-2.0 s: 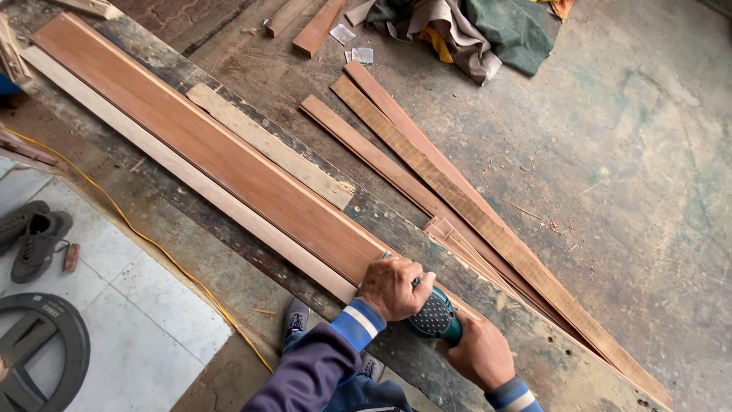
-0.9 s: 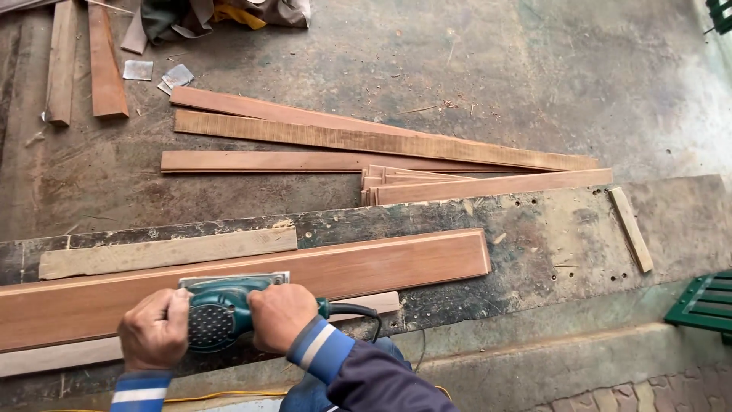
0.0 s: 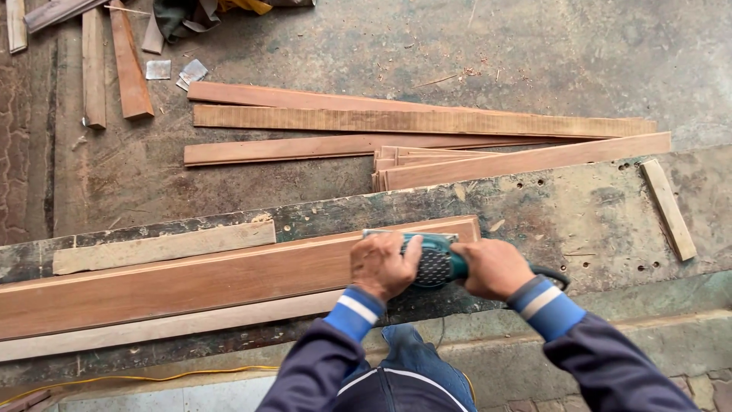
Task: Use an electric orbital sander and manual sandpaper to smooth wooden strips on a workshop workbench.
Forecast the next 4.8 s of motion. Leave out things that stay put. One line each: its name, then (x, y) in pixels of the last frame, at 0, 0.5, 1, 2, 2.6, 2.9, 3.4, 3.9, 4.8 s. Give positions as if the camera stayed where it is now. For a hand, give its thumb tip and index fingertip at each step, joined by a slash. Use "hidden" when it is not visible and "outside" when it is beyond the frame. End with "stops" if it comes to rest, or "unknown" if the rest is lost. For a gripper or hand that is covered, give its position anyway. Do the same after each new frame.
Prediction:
teal electric orbital sander: (428, 260) (489, 252) (376, 274) (87, 319) (177, 297) (271, 285) (273, 289) (133, 304) (268, 293)
left hand: (416, 236)/(404, 254) (477, 231)/(461, 235) (342, 253)/(338, 268) (35, 300)/(48, 304) (128, 273)/(142, 281) (230, 254)/(234, 268) (233, 262)/(236, 274) (78, 283)/(96, 287) (229, 263)/(232, 275)
right hand: (464, 274)/(460, 261) (529, 264)/(511, 243) (415, 284)/(407, 260) (136, 315)/(133, 306) (220, 302)/(217, 287) (302, 305)/(308, 279) (307, 308)/(311, 281) (175, 308)/(175, 289) (301, 308)/(306, 285)

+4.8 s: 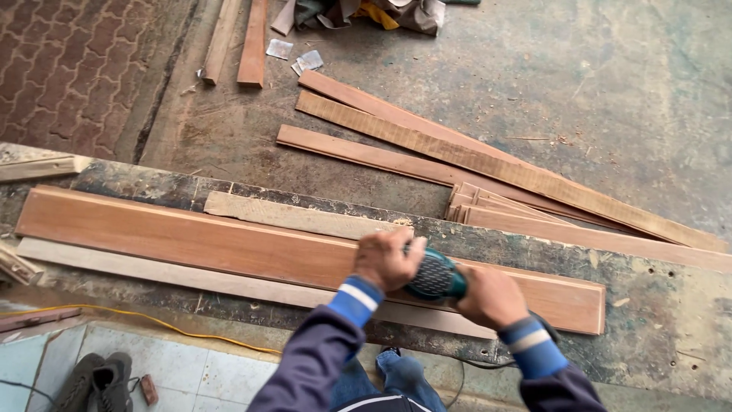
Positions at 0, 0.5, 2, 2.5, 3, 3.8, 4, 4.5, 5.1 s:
teal electric orbital sander: (431, 276) (526, 312) (265, 268) (418, 290) (612, 314) (600, 311) (561, 300) (651, 330) (592, 327)
left hand: (418, 238)/(408, 249) (524, 281)/(504, 288) (239, 237)/(238, 241) (405, 261)/(396, 265) (619, 283)/(598, 289) (601, 283)/(578, 294) (554, 270)/(537, 283) (655, 300)/(632, 311) (592, 300)/(571, 312)
right hand: (452, 299)/(455, 279) (542, 341)/(546, 318) (296, 293)/(297, 284) (447, 315)/(445, 303) (626, 340)/(620, 312) (613, 330)/(602, 300) (581, 318)/(581, 299) (663, 348)/(651, 322) (613, 345)/(598, 311)

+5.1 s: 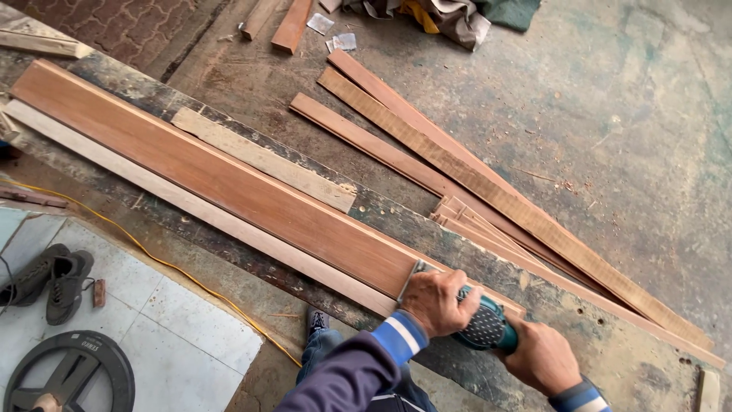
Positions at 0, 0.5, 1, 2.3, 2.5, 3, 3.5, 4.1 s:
teal electric orbital sander: (478, 320) (338, 259) (288, 237) (336, 232) (388, 254) (541, 323) (597, 362) (532, 340)
left hand: (476, 286)/(458, 296) (348, 230)/(339, 238) (300, 206)/(298, 213) (322, 200)/(316, 205) (374, 222)/(365, 229) (528, 282)/(505, 291) (590, 328)/(561, 327) (525, 305)/(503, 304)
right hand: (498, 348)/(498, 314) (376, 294)/(388, 276) (340, 267)/(344, 255) (363, 267)/(365, 257) (409, 287)/(407, 276) (529, 352)/(534, 336) (577, 393)/(583, 367) (527, 367)/(535, 346)

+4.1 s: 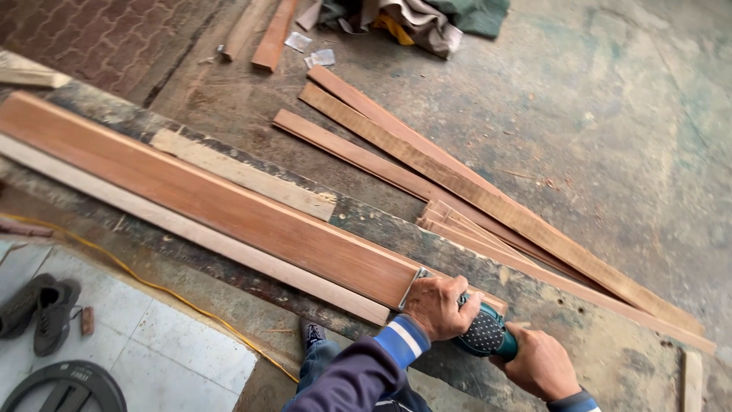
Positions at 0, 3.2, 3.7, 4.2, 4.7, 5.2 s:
teal electric orbital sander: (479, 327) hidden (616, 364) stops
white-grey sandpaper sheet: hidden outside outside (96, 129) (232, 195) (304, 178)
brown and maroon sandpaper sheet: hidden outside outside outside (321, 239) (373, 200)
left hand: (479, 295)/(461, 296) (22, 117)/outside unknown

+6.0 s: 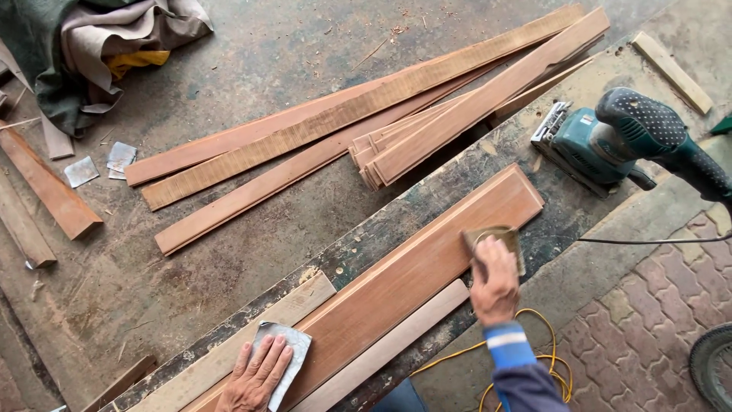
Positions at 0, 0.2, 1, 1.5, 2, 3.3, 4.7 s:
white-grey sandpaper sheet: (282, 358) (280, 355) (289, 361) (391, 273) (364, 291) (325, 307) (384, 251)
brown and maroon sandpaper sheet: (494, 250) (376, 314) (501, 233) (505, 225) (505, 221) (509, 218) (506, 214)
left hand: (278, 378)/(286, 346) (278, 377)/(285, 346) (286, 385)/(291, 351) (389, 288)/(387, 274) (367, 302)/(368, 297) (318, 309)/(334, 294) (401, 270)/(373, 255)
right hand: (465, 268)/(468, 250) (391, 331)/(382, 308) (472, 242)/(477, 228) (481, 235)/(493, 216) (481, 233)/(494, 214) (483, 230)/(492, 214) (482, 226)/(490, 211)

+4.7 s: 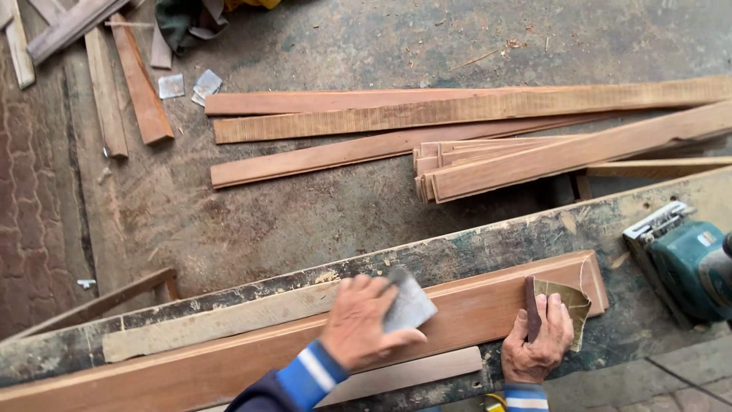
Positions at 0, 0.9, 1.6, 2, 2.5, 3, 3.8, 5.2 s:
white-grey sandpaper sheet: (405, 302) (391, 309) (396, 291) (398, 300) (390, 307) (353, 319) (373, 316) (560, 260)
left hand: (416, 332)/(392, 301) (387, 309)/(381, 307) (378, 288)/(377, 287) (377, 295)/(378, 296) (379, 290)/(371, 293) (350, 307)/(351, 304) (348, 309)/(352, 310) (538, 262)/(546, 255)

